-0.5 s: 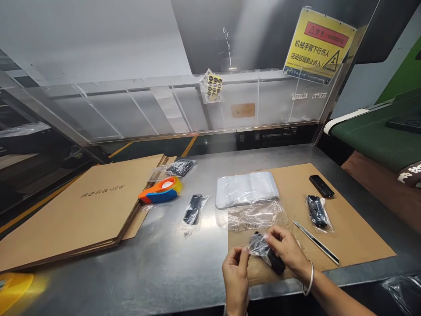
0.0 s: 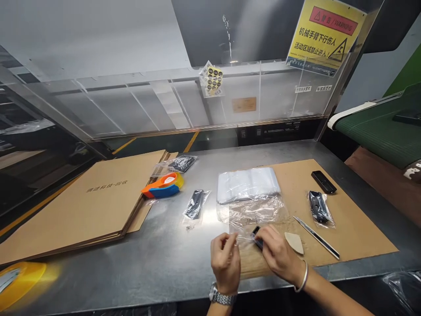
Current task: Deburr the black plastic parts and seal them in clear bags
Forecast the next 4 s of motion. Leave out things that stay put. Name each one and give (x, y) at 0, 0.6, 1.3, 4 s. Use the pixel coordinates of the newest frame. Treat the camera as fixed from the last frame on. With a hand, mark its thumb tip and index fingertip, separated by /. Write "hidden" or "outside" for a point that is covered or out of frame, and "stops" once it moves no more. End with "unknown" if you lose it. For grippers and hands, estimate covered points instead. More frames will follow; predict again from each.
black plastic housing: (262, 241) (264, 281) (258, 278) hidden
clear plastic bag: (245, 239) (236, 244) (231, 251) hidden
left hand: (233, 242)/(238, 233) (241, 256)/(243, 251) (248, 266)/(252, 257) unknown
right hand: (265, 243)/(257, 243) (278, 272)/(281, 284) (268, 274)/(266, 277) (254, 279)/(253, 269)

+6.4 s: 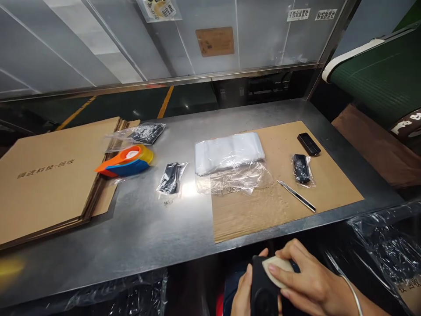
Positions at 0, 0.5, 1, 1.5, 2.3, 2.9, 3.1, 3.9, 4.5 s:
black plastic housing: hidden hidden hidden (235, 267) (241, 267) (244, 261) (243, 260) (241, 256) (231, 258)
beige wedge sponge: (277, 269) (272, 269) (276, 260) (250, 292) (259, 235) (259, 248) (268, 218) (274, 202) (274, 202)
silver utility knife: (297, 197) (297, 197) (297, 197) (297, 197) (297, 197) (297, 197) (297, 197) (293, 193) (297, 207)
right hand: (287, 290)/(264, 268) (284, 288)/(263, 265) (285, 269)/(266, 249) outside/(240, 293) (265, 251)/(252, 232) (267, 264)/(253, 246) (270, 227)/(262, 210) (295, 197)/(295, 194) (295, 213)/(291, 207)

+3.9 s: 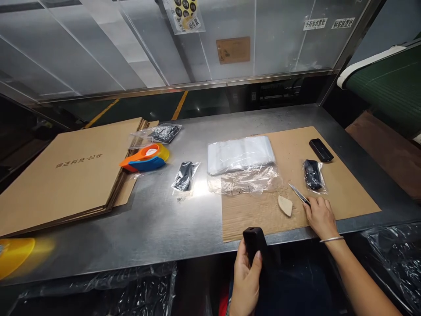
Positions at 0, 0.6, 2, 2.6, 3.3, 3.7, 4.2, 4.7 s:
black plastic housing: (258, 253) (251, 252) (227, 249) (223, 251) (208, 258) (208, 263) (219, 250) (220, 252)
silver utility knife: (303, 198) (308, 213) (256, 292) (255, 291) (249, 284) (251, 282) (259, 260) (260, 270)
left hand: (261, 250)/(252, 232) (255, 254)/(251, 244) (206, 247)/(215, 223) (201, 254)/(202, 229) (186, 279)/(175, 252) (191, 291)/(169, 264) (197, 249)/(214, 227) (198, 250)/(204, 228)
right hand: (306, 203)/(306, 200) (306, 219)/(302, 213) (261, 293)/outside (259, 292)/outside (263, 288)/(253, 273) (271, 289)/(256, 273) (275, 264)/(261, 253) (267, 275)/(261, 258)

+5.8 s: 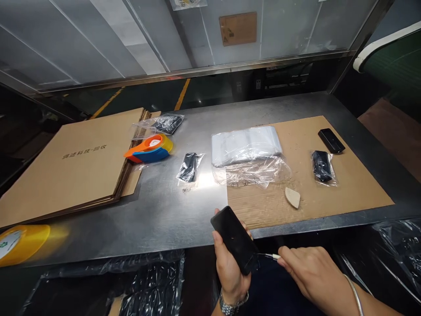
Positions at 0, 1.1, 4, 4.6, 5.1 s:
black plastic housing: (235, 240) (270, 251) (272, 257) (260, 247) (260, 210)
silver utility knife: (278, 257) (275, 259) (299, 249) (316, 197) (325, 198)
left hand: (215, 231)/(221, 211) (262, 230)/(274, 244) (263, 276)/(267, 246) (250, 226)/(270, 230) (255, 201)/(251, 193)
right hand: (280, 260)/(288, 270) (268, 274)/(280, 267) (284, 258)/(277, 249) (316, 199)/(313, 191) (280, 187)/(275, 187)

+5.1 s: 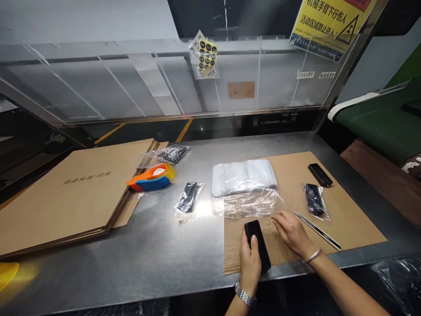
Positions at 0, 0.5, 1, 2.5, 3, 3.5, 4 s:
black plastic housing: (257, 246) (257, 242) (258, 243) (257, 250) (257, 250) (258, 245) (262, 277)
clear plastic bag: hidden (244, 209) (243, 207) (238, 236) (236, 238) (235, 235) (254, 240)
left hand: (252, 236)/(248, 227) (250, 239)/(244, 225) (245, 231)/(241, 218) (215, 235)/(208, 232) (228, 246)/(226, 241) (226, 243)/(229, 239) (241, 246)/(246, 254)
right hand: (275, 221)/(271, 221) (249, 214)/(251, 210) (250, 207)/(251, 204) (249, 235)/(254, 243) (244, 240)/(248, 245) (262, 244)/(266, 247) (264, 270)/(269, 285)

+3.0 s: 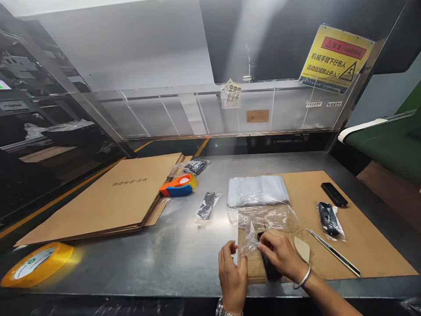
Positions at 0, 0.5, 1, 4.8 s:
black plastic housing: (269, 259) (269, 256) (273, 290) hidden
clear plastic bag: (251, 243) (248, 243) (266, 251) hidden
left hand: (243, 250)/(241, 246) (240, 250)/(242, 246) (254, 255)/(259, 264) unknown
right hand: (258, 245)/(261, 251) (274, 256)/(277, 260) (276, 282)/(281, 301) outside

